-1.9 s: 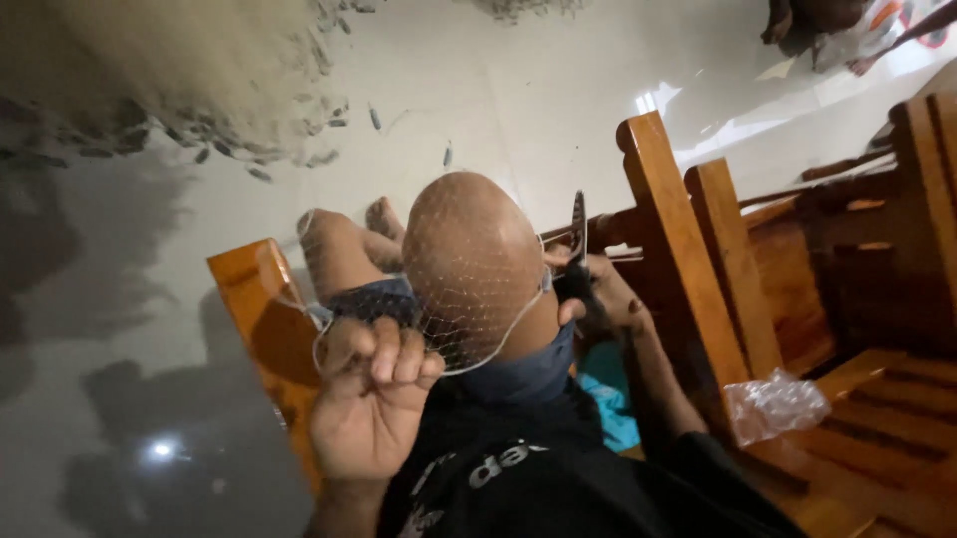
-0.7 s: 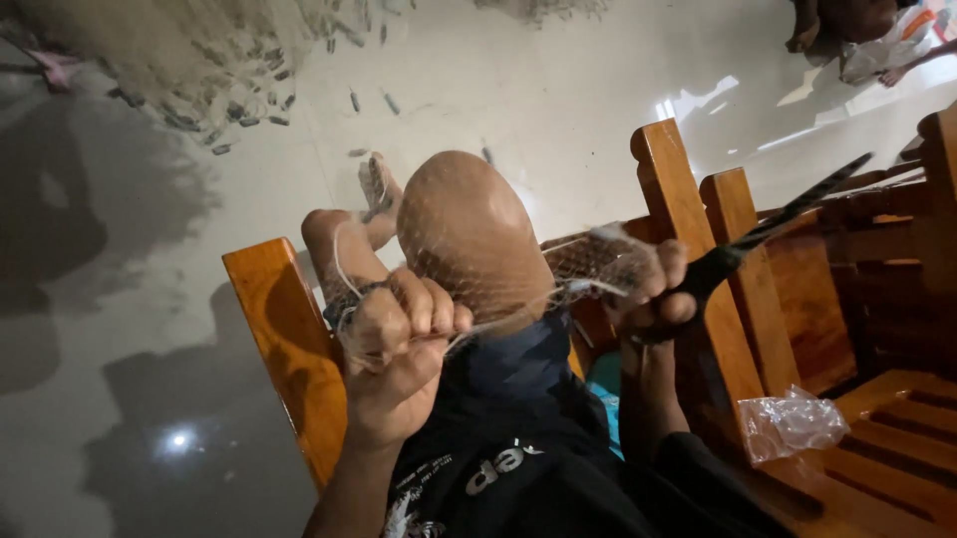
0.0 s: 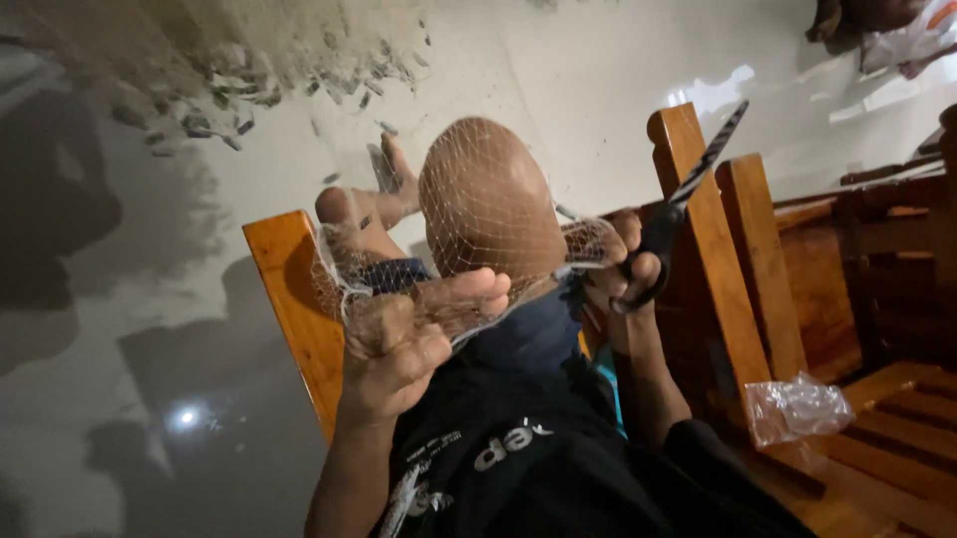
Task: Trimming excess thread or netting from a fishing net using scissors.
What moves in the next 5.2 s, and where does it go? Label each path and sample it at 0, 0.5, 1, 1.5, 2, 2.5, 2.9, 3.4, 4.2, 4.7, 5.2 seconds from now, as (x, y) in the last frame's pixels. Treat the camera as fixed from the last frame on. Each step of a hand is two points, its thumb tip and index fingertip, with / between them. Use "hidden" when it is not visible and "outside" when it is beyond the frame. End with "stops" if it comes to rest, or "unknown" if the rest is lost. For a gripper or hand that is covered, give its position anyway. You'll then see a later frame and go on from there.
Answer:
black-handled scissors with striped blades: (673, 209) (655, 210) (628, 235) (618, 327) (784, 278) outside (844, 292) (872, 261) (850, 258) (853, 255) (929, 276)
translucent fishing net with sinkers: (464, 254) (453, 264) (432, 274) (422, 289) (458, 272) (568, 264) (722, 265) (776, 284) (753, 282) (771, 291) (753, 275)
left hand: (442, 342)/(404, 365) (452, 352)/(410, 394) (479, 361)/(451, 406) (490, 324)/(487, 361) (536, 314)/(488, 360) (636, 288)/(598, 324) (850, 284)/(708, 335) (783, 294)/(678, 297) (753, 300)/(683, 317) (781, 304)/(689, 335) (739, 300)/(700, 334)
right hand: (642, 263)/(631, 240) (648, 277)/(613, 262) (552, 275)/(573, 238) (499, 313)/(537, 305) (646, 294)/(654, 268) (779, 244)/(826, 262) (752, 290)/(805, 276) (793, 276)/(879, 223) (785, 253)/(869, 237) (798, 246)/(875, 231) (803, 269)/(883, 260)

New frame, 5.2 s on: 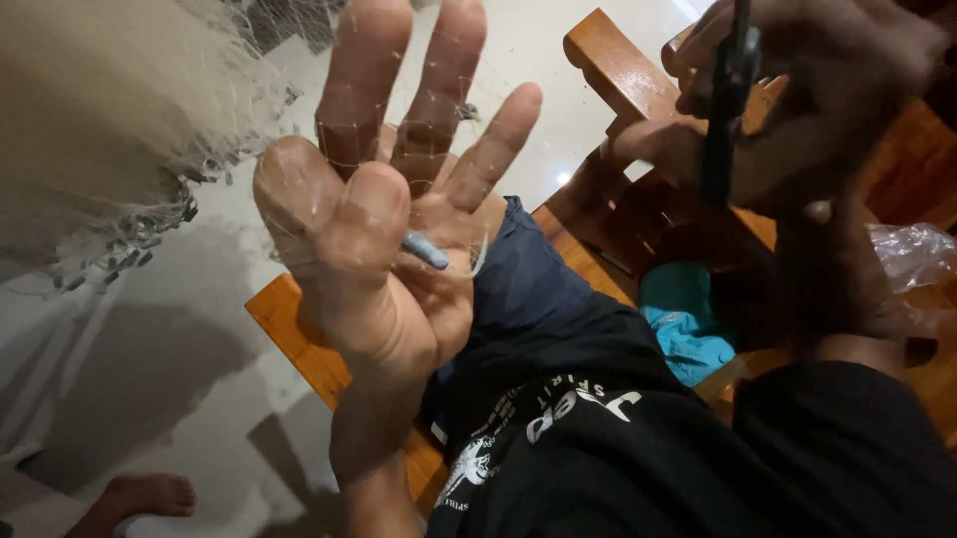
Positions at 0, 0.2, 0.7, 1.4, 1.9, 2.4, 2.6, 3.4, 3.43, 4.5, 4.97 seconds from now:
black-handled scissors with striped blades: (734, 67) (692, 92) (466, 113) (441, 161) (452, 163) stops
translucent fishing net with sinkers: (381, 164) (385, 170) (395, 241) (349, 275) (342, 265) (361, 282) (350, 276) (346, 279) (346, 279) (343, 268) (353, 265)
left hand: (416, 190)/(333, 235) (383, 189)/(334, 261) (380, 287)/(359, 312) (310, 309)/(294, 346) (330, 308)/(311, 334) (355, 332)/(331, 324) (346, 314)/(330, 323) (331, 363)/(324, 382) (330, 363)/(324, 381) (336, 288)/(310, 268) (352, 281)/(341, 256)
right hand: (610, 125)/(693, 75) (593, 138)/(674, 74) (429, 158)/(439, 123) (438, 203)/(430, 168) (449, 209)/(447, 177) (448, 208)/(443, 186) (449, 213)/(448, 186) (439, 214)/(432, 186) (439, 214)/(433, 185) (446, 209)/(442, 184) (445, 212)/(444, 186)

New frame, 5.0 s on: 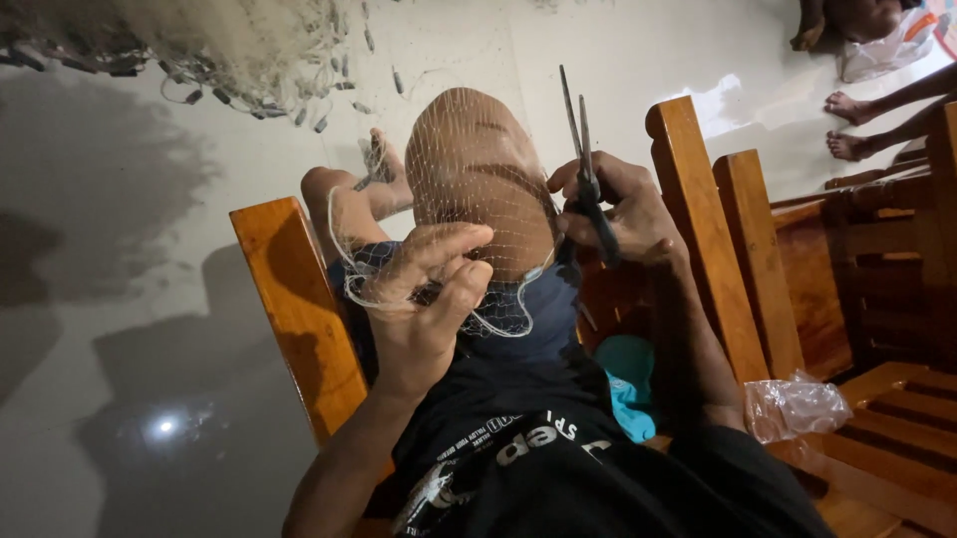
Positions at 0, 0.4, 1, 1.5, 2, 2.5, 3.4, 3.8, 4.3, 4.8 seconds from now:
black-handled scissors with striped blades: (586, 184) (588, 182) (576, 264) (576, 257) (583, 254) (583, 250) (572, 288) (685, 193) (669, 236) (632, 246)
translucent fishing net with sinkers: (456, 239) (458, 238) (475, 232) (474, 230) (478, 230) (479, 230) (471, 246) (487, 241) (466, 250) (451, 264)
left hand: (488, 266)/(487, 235) (495, 258)/(499, 228) (516, 272)/(509, 241) (519, 285)/(502, 261) (521, 275)/(508, 259) (520, 282)/(514, 271) (480, 310)/(490, 319) (467, 298)/(460, 308) (398, 293)/(395, 292) (382, 320)/(388, 324)
right hand: (557, 224)/(566, 198) (552, 227)/(566, 195) (593, 270)/(588, 237) (617, 305)/(586, 230) (614, 255)/(590, 227) (620, 254)/(592, 227) (583, 372)/(510, 327) (673, 268)/(637, 207) (614, 309)/(583, 249) (585, 313)/(555, 255)

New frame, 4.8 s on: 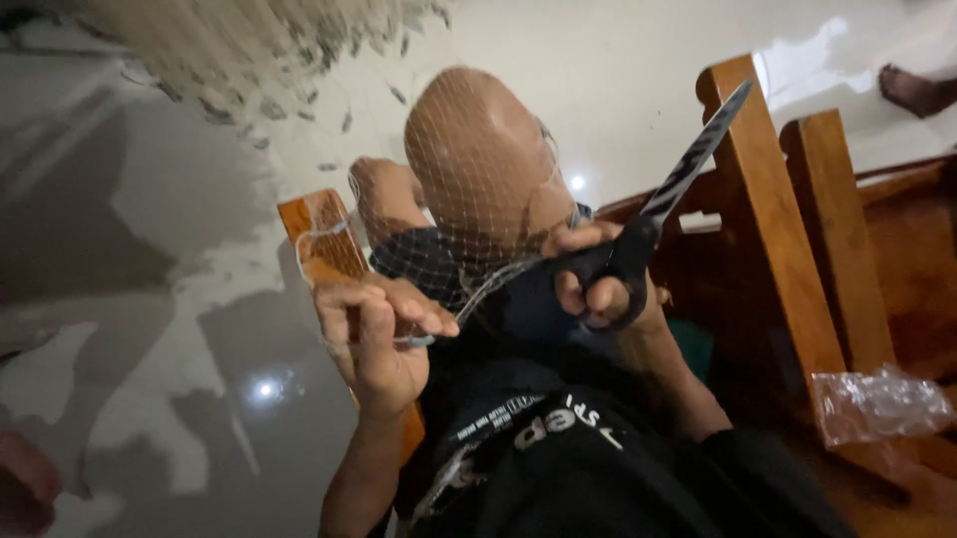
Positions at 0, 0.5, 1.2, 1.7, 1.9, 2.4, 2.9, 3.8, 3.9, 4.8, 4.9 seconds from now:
black-handled scissors with striped blades: (646, 224) (697, 207) (685, 217) (668, 196) (666, 196) (649, 190) (616, 200) (670, 200) (674, 203) (670, 233) (665, 232)
translucent fishing net with sinkers: (449, 247) (479, 226) (482, 223) (480, 206) (486, 201) (494, 216) (490, 219) (480, 224) (481, 222) (504, 219) (503, 220)
left hand: (375, 299)/(381, 303) (485, 275)/(454, 279) (451, 279)/(402, 313) (439, 244)/(406, 271) (467, 264)/(424, 266) (436, 288)/(412, 282) (452, 294)/(420, 289) (460, 300)/(429, 307) (462, 300)/(430, 305) (510, 284)/(506, 256) (509, 289)/(507, 261)
right hand: (595, 295)/(564, 235) (604, 258)/(606, 213) (589, 271)/(591, 224) (572, 228)/(589, 197) (571, 230)/(586, 195) (566, 241)/(578, 204) (544, 247)/(556, 206) (647, 281)/(613, 207) (601, 254)/(615, 206) (570, 260)/(603, 224) (568, 259)/(601, 223)

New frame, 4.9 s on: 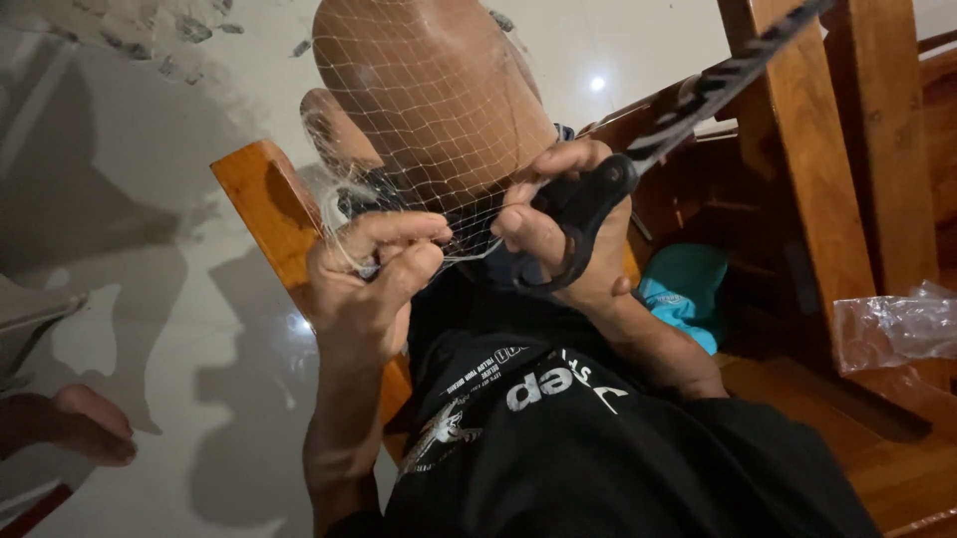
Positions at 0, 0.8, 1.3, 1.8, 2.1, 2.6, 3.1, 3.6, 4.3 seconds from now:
black-handled scissors with striped blades: (622, 169) (553, 254) (551, 237) (551, 235) (554, 232) (554, 249) (551, 238) (554, 236) (580, 236)
left hand: (439, 254)/(435, 220) (466, 259)/(463, 245) (473, 264)/(463, 249) (474, 271)/(465, 246) (469, 274)/(467, 249) (452, 266)/(447, 238) (450, 255)/(444, 234) (447, 254)/(441, 230) (444, 239)/(453, 207)
right hand: (503, 214)/(541, 163) (553, 254)/(553, 219) (565, 226)/(553, 193) (563, 206)/(559, 192) (551, 218)/(558, 192) (575, 239)/(556, 200) (580, 255)/(549, 197) (586, 222)/(560, 191) (649, 212)/(598, 187)

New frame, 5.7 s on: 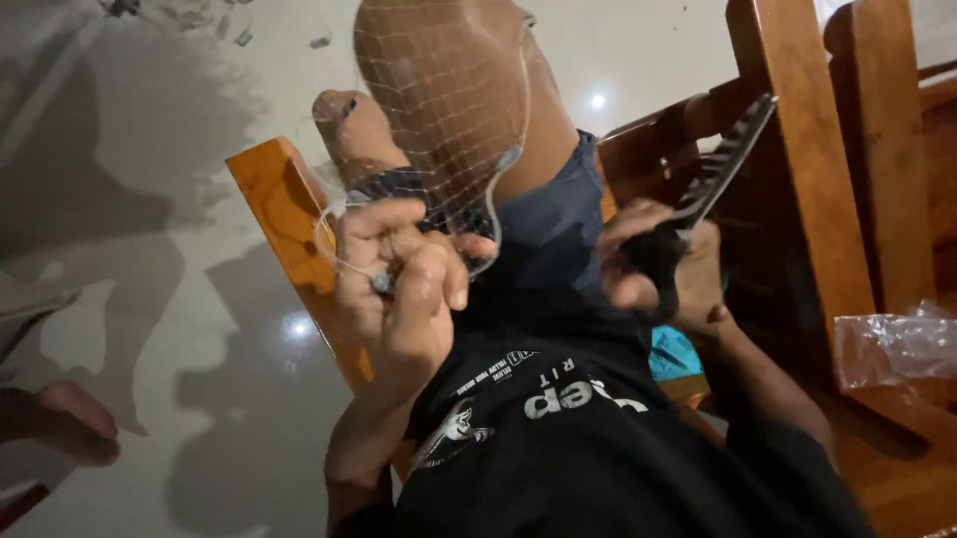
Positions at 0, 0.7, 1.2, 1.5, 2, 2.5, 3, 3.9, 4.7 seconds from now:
black-handled scissors with striped blades: (676, 232) (671, 155) (660, 172) (666, 176) (668, 157) (589, 255) (577, 256) (585, 243) (663, 188)
translucent fishing net with sinkers: (422, 172) (440, 182) (448, 177) (455, 175) (444, 163) (429, 160) (426, 160) (425, 162) (433, 161)
left hand: (428, 251)/(422, 217) (399, 252)/(401, 272) (422, 259)/(411, 300) (450, 249)/(398, 240) (456, 215)/(467, 215) (437, 225)/(446, 228) (451, 223)/(466, 228) (453, 238)/(466, 233) (422, 211)/(434, 216)
right hand: (613, 302)/(605, 246) (644, 238)/(572, 172) (616, 257)/(551, 193) (621, 261)/(557, 202) (614, 245)/(561, 174) (562, 251)/(583, 203) (568, 247)/(581, 204) (649, 205)/(592, 187) (631, 266)/(579, 201)

